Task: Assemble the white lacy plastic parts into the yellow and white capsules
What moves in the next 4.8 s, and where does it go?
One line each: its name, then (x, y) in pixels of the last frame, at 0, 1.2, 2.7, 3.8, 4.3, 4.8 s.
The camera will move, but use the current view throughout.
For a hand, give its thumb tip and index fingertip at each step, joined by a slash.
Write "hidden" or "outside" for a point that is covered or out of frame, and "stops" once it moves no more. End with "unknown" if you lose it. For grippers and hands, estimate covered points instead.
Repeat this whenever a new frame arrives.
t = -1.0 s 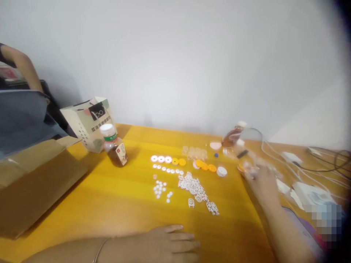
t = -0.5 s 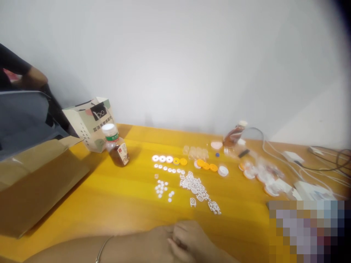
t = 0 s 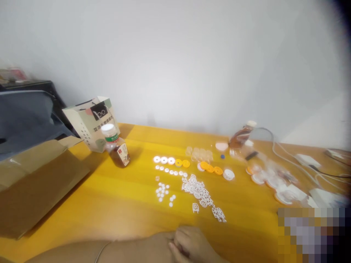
left hand: (185, 253)/outside (178, 200)/(179, 200) (182, 211)/(186, 193) (159, 178)/(159, 180) (159, 177)/(158, 179) (168, 188)/(169, 189)
right hand: (174, 243)/(181, 252) (173, 238)/(179, 247) (175, 241)/(180, 249) (176, 240)/(181, 249) (176, 240)/(182, 249) (189, 216)/(190, 224)

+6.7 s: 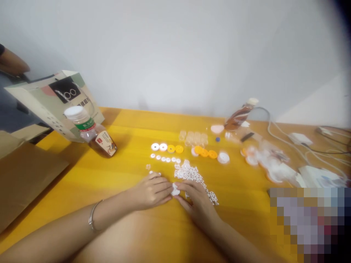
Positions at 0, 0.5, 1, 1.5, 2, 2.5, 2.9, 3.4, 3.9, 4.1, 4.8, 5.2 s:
left hand: (169, 196)/(174, 191) (169, 193)/(171, 191) (170, 192)/(175, 187) (169, 192)/(175, 186) (169, 193)/(176, 188) (169, 193)/(175, 188) (168, 192)/(173, 190) (173, 193)/(173, 192) (174, 190)/(177, 187) (174, 191)/(179, 188) (150, 190)/(154, 185) (151, 191)/(155, 187)
right hand: (179, 194)/(176, 187) (179, 193)/(176, 190) (179, 193)/(176, 190) (179, 193)/(176, 190) (179, 193)/(176, 190) (179, 193)/(176, 191) (179, 193)/(176, 194) (180, 193)/(177, 196) (180, 195)/(176, 192) (179, 196)/(178, 192) (178, 195)/(176, 185) (178, 193)/(175, 182)

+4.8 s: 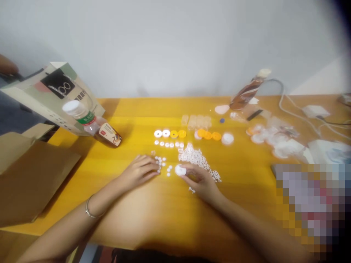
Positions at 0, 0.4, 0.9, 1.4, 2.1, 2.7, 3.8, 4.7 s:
left hand: (157, 174)/(160, 170) (158, 175)/(161, 172) (166, 177)/(170, 173) (174, 178)/(181, 177) (170, 175)/(179, 173) (171, 170)/(169, 170) (176, 174)/(182, 172) (175, 171)/(181, 173)

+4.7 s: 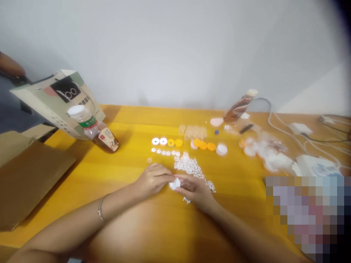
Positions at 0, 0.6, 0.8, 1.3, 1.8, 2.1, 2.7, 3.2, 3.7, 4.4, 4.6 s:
large white plastic disc: (174, 184) (175, 183) (175, 184) (177, 182) (177, 182) (177, 182) (178, 178) (179, 178) (180, 177) stops
orange-yellow capsule cap: (197, 143) (197, 143) (197, 143) (197, 143) (197, 143) (197, 143) (197, 143) (203, 145) (174, 149) (177, 176) (177, 177)
left hand: (170, 178)/(176, 180) (171, 179)/(176, 179) (170, 181)/(176, 180) (168, 183)/(178, 179) (168, 184)/(179, 179) (168, 185)/(179, 180) (170, 171)/(177, 163) (200, 146)/(199, 147) (169, 150)/(171, 148) (176, 182)/(181, 169) (176, 182)/(182, 170)
right hand: (176, 190)/(172, 176) (176, 190)/(174, 177) (177, 189)/(176, 179) (179, 186)/(177, 180) (180, 187)/(178, 182) (180, 187)/(178, 181) (180, 184)/(179, 172) stops

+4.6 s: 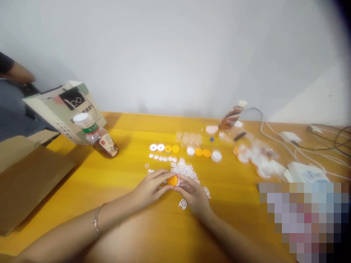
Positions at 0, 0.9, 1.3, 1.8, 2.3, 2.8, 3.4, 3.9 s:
orange-yellow capsule cap: (172, 180) (170, 186) (167, 199) (167, 205) (164, 199) stops
left hand: (171, 187)/(177, 175) (171, 193)/(177, 180) (167, 201)/(175, 194) (167, 208)/(172, 200) (182, 230)/(183, 210) (181, 196)/(180, 189) (167, 175)/(169, 176) (171, 175)/(168, 175)
right hand: (174, 188)/(174, 176) (176, 190)/(177, 180) (191, 179)/(190, 177) (194, 167)/(196, 163) (188, 170)/(188, 168) (192, 166)/(194, 166) (182, 183)/(184, 182) (181, 178)/(185, 178)

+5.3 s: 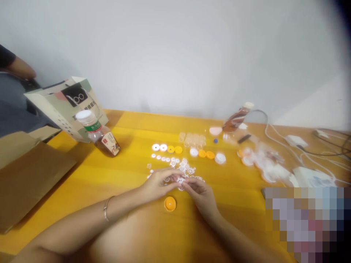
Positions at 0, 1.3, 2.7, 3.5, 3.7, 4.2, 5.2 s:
white lacy plastic part: hidden hidden (172, 170) (171, 171) (173, 171) (179, 179) (179, 177)
left hand: (181, 184)/(185, 177) (179, 181)/(184, 175) (171, 178)/(171, 178) (169, 173)/(175, 169) (173, 173)/(177, 168) (176, 178)/(185, 176) (179, 179)/(182, 170)

